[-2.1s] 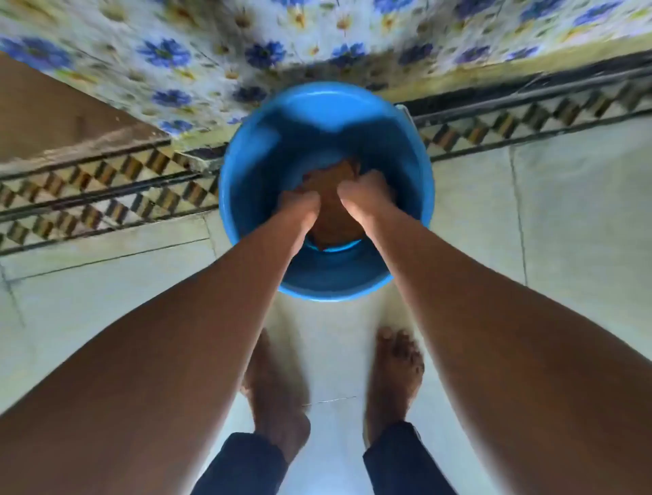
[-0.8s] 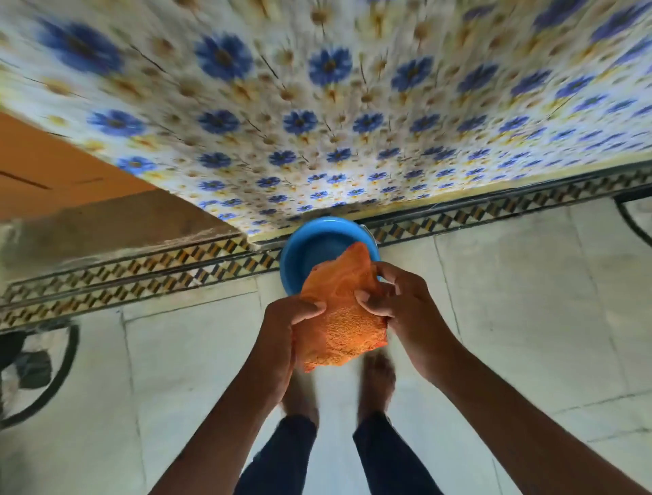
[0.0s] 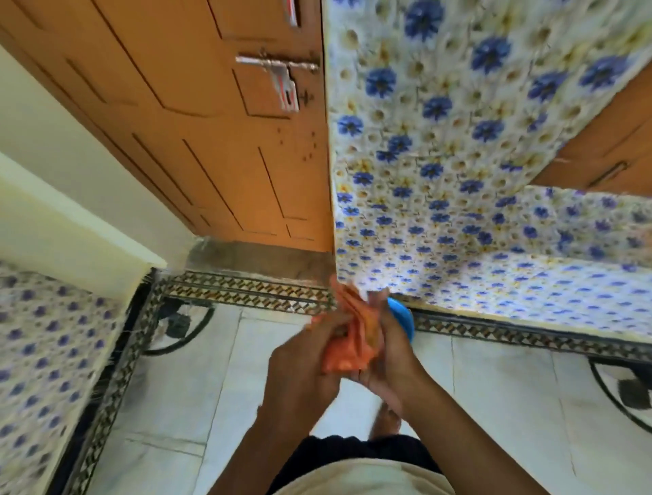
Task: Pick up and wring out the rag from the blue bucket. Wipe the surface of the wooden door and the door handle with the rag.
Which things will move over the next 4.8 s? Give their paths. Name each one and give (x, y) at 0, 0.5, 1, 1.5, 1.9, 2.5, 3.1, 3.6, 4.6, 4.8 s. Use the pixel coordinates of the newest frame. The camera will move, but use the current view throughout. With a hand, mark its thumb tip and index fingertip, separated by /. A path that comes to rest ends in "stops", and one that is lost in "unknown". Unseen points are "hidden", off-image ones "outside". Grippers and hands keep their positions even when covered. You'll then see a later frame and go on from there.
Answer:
orange cloth rag: (351, 331) (208, 283) (203, 218) (215, 176) (220, 92) outside outside outside outside outside
left hand: (343, 360)/(353, 317) (203, 318)/(214, 289) (201, 199)/(213, 187) (216, 153)/(221, 141) (173, 73)/(179, 56) outside outside outside outside outside
right hand: (377, 290)/(335, 306) (259, 245)/(207, 251) (230, 175)/(196, 186) (204, 165)/(204, 156) (220, 87)/(228, 79) outside outside outside outside outside

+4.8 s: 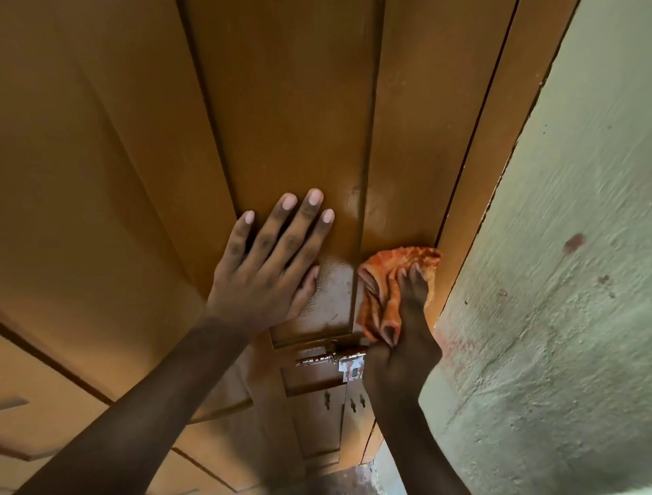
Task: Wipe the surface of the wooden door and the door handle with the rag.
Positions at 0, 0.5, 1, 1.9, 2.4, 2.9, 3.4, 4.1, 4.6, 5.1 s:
orange cloth rag: (393, 289) (383, 301) (407, 306) (404, 293) (399, 302) (410, 325) (408, 334) (402, 339) (394, 341) (417, 334)
right hand: (382, 304)/(406, 272) (373, 321)/(389, 287) (406, 326)/(420, 293) (394, 317)/(404, 291) (381, 318)/(402, 298) (387, 329)/(392, 321) (421, 317)/(415, 316) (423, 328)/(407, 322) (412, 329)/(404, 322) (421, 320)/(421, 313)

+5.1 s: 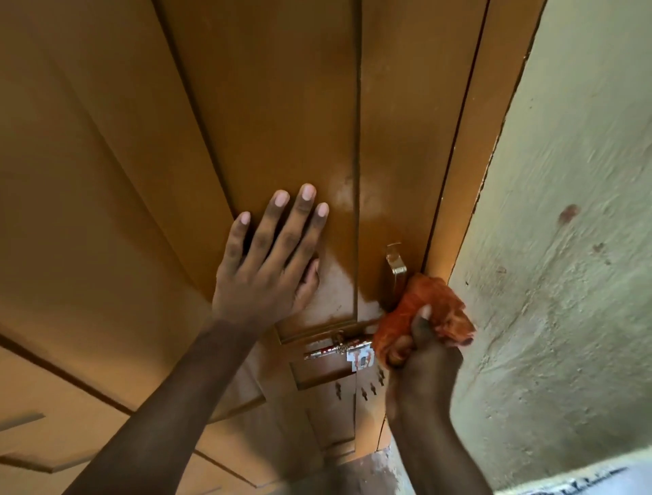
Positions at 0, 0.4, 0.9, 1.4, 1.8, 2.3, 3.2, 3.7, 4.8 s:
orange cloth rag: (421, 317) (423, 302) (401, 329) (405, 326) (403, 333) (406, 325) (408, 284) (411, 319) (403, 328)
right hand: (423, 304)/(423, 297) (411, 294)/(415, 292) (389, 337)/(394, 323) (402, 310)/(405, 310) (411, 314)/(413, 316) (422, 311)/(410, 309) (394, 294)/(391, 289) (407, 332)/(402, 322) (394, 335)/(399, 319)

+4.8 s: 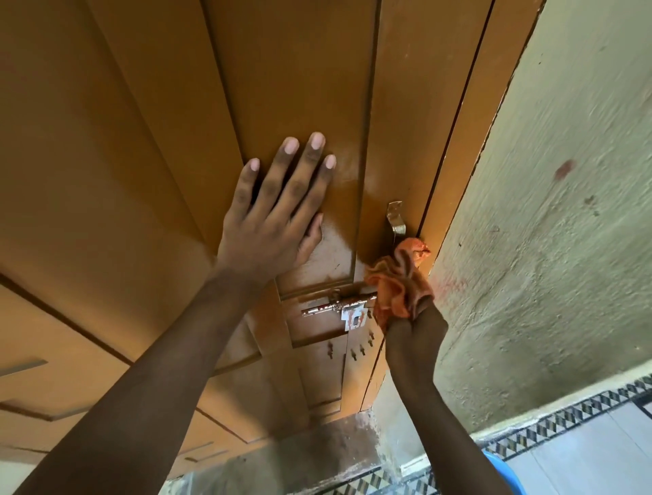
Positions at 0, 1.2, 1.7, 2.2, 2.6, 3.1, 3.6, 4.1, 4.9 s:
orange cloth rag: (399, 284) (314, 308) (299, 320) (311, 315) (314, 338) (308, 309) (324, 347) (322, 321) (317, 300)
left hand: (317, 207)/(319, 154) (268, 265)/(273, 225) stops
right hand: (391, 289)/(395, 276) (296, 342)/(315, 303) (277, 362)/(296, 311) (293, 351)/(320, 309) (311, 349)/(302, 353) (285, 343)/(308, 305) (328, 338)/(341, 343) (327, 298)/(323, 309) (308, 327)/(317, 303)

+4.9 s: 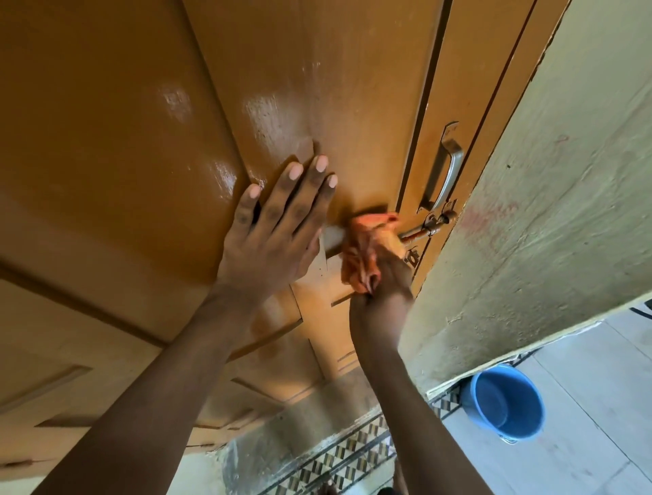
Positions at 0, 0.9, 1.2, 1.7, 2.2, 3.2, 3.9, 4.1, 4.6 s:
orange cloth rag: (370, 250) (362, 261) (348, 273) (405, 259) (356, 286) (434, 248) (472, 274) (490, 252) (412, 248)
left hand: (315, 221)/(323, 175) (316, 221)/(326, 176) (316, 221)/(326, 176) (317, 220)/(325, 174) (313, 219)/(322, 173) (315, 218)/(322, 170) (356, 284)/(365, 253) (358, 271)/(365, 253) (361, 266)/(362, 261)
right hand: (367, 279)/(369, 253) (353, 279)/(361, 259) (341, 302)/(340, 276) (416, 281)/(427, 243) (363, 289)/(352, 278) (433, 269)/(433, 248) (473, 286)/(466, 275) (480, 256)/(478, 248) (415, 264)/(417, 241)

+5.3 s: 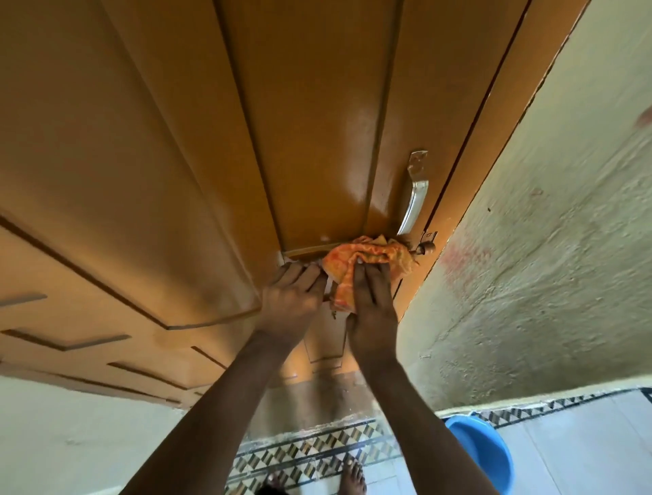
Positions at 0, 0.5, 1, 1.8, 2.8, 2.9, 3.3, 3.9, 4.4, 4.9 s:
orange cloth rag: (365, 266) (368, 270) (377, 271) (365, 272) (385, 278) (379, 286) (356, 342) (368, 274) (353, 295) (355, 290)
right hand: (354, 296)/(359, 261) (369, 301)/(372, 264) (376, 297)/(382, 264) (362, 302)/(367, 264) (386, 311)/(396, 277) (372, 307)/(381, 281) (376, 345)/(363, 329) (372, 267)/(364, 263) (356, 286)/(347, 290) (360, 283)/(350, 280)

